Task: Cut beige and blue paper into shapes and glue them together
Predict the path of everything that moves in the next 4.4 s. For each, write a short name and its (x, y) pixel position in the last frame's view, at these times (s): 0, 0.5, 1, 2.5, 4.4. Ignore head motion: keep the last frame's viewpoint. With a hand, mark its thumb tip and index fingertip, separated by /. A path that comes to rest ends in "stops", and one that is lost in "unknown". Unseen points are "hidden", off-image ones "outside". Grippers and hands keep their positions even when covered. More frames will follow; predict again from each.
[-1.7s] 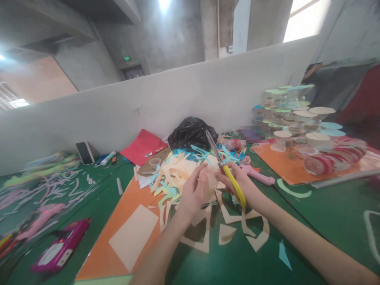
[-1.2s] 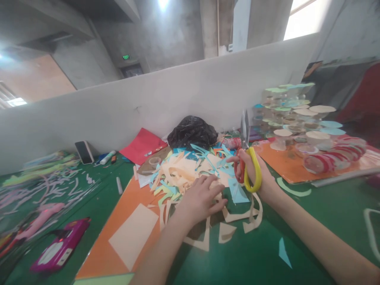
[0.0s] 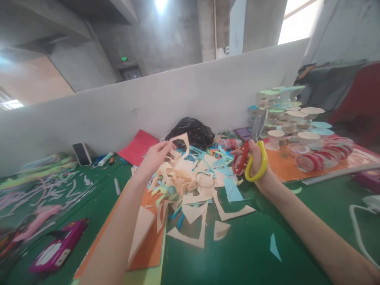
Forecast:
yellow and red scissors: (252, 149) (248, 153) (242, 156) (241, 156) hidden
left hand: (173, 146)/(176, 153) (189, 165)/(189, 161) (153, 219)/(151, 212) (159, 153)/(155, 151) (205, 151)/(200, 143)
right hand: (246, 137)/(233, 151) (240, 143)/(237, 157) (230, 148)/(230, 161) (230, 150)/(233, 160) unknown

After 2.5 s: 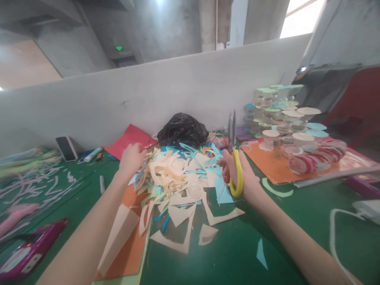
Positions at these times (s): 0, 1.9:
left hand: (147, 150)/(144, 148) (195, 151)/(190, 142)

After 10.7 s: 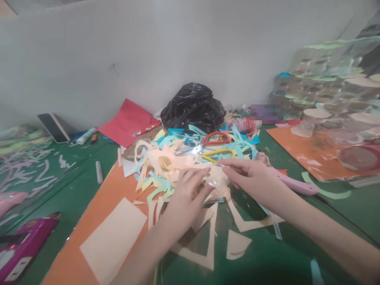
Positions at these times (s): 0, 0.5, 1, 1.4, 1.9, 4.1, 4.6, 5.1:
pink hot glue gun: (281, 177) (281, 177) (281, 177) (281, 177) (281, 177) (281, 177) (315, 174) hidden
beige paper sheet: (113, 238) (113, 238) (113, 238) (113, 238) (113, 238) (119, 235) (136, 227) (160, 215)
left hand: (211, 184)/(214, 173) (210, 183)/(212, 172) (214, 191)/(213, 183) (215, 190)/(213, 183) (214, 189)/(213, 185) (109, 231)/(103, 220) unknown
right hand: (222, 169)/(215, 167) (221, 168)/(215, 167) (222, 167)/(214, 168) (214, 182)/(217, 158) (213, 183)/(215, 166) unknown

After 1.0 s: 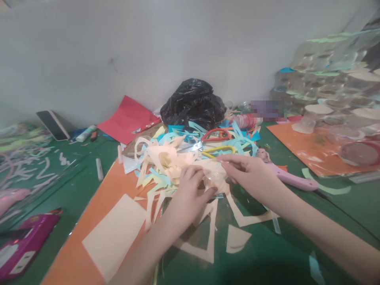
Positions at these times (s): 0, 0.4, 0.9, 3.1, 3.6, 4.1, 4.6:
pink hot glue gun: (277, 172) (277, 172) (277, 172) (277, 172) (303, 167) (376, 152) (312, 164)
beige paper sheet: (115, 235) (115, 235) (115, 235) (120, 230) (136, 222) (161, 210) (202, 207)
left hand: (214, 187)/(213, 179) (215, 186)/(213, 179) (213, 185)/(213, 181) (110, 227)/(104, 216) unknown
right hand: (222, 164)/(214, 164) (214, 178)/(217, 155) (213, 179)/(215, 162) unknown

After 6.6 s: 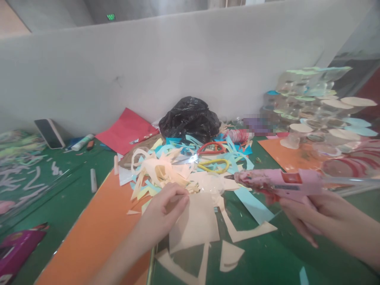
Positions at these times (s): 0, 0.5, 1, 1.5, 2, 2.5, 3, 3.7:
pink hot glue gun: (286, 183) (258, 174) (258, 174) (257, 174) (256, 172) (257, 173) (257, 176) (246, 181)
right hand: (276, 197)/(310, 238) (250, 188)/(280, 215) (248, 187)/(281, 213) (248, 187)/(282, 214) (247, 185)/(274, 209) (246, 186)/(279, 213) (248, 190)/(281, 217) (240, 197)/(277, 223)

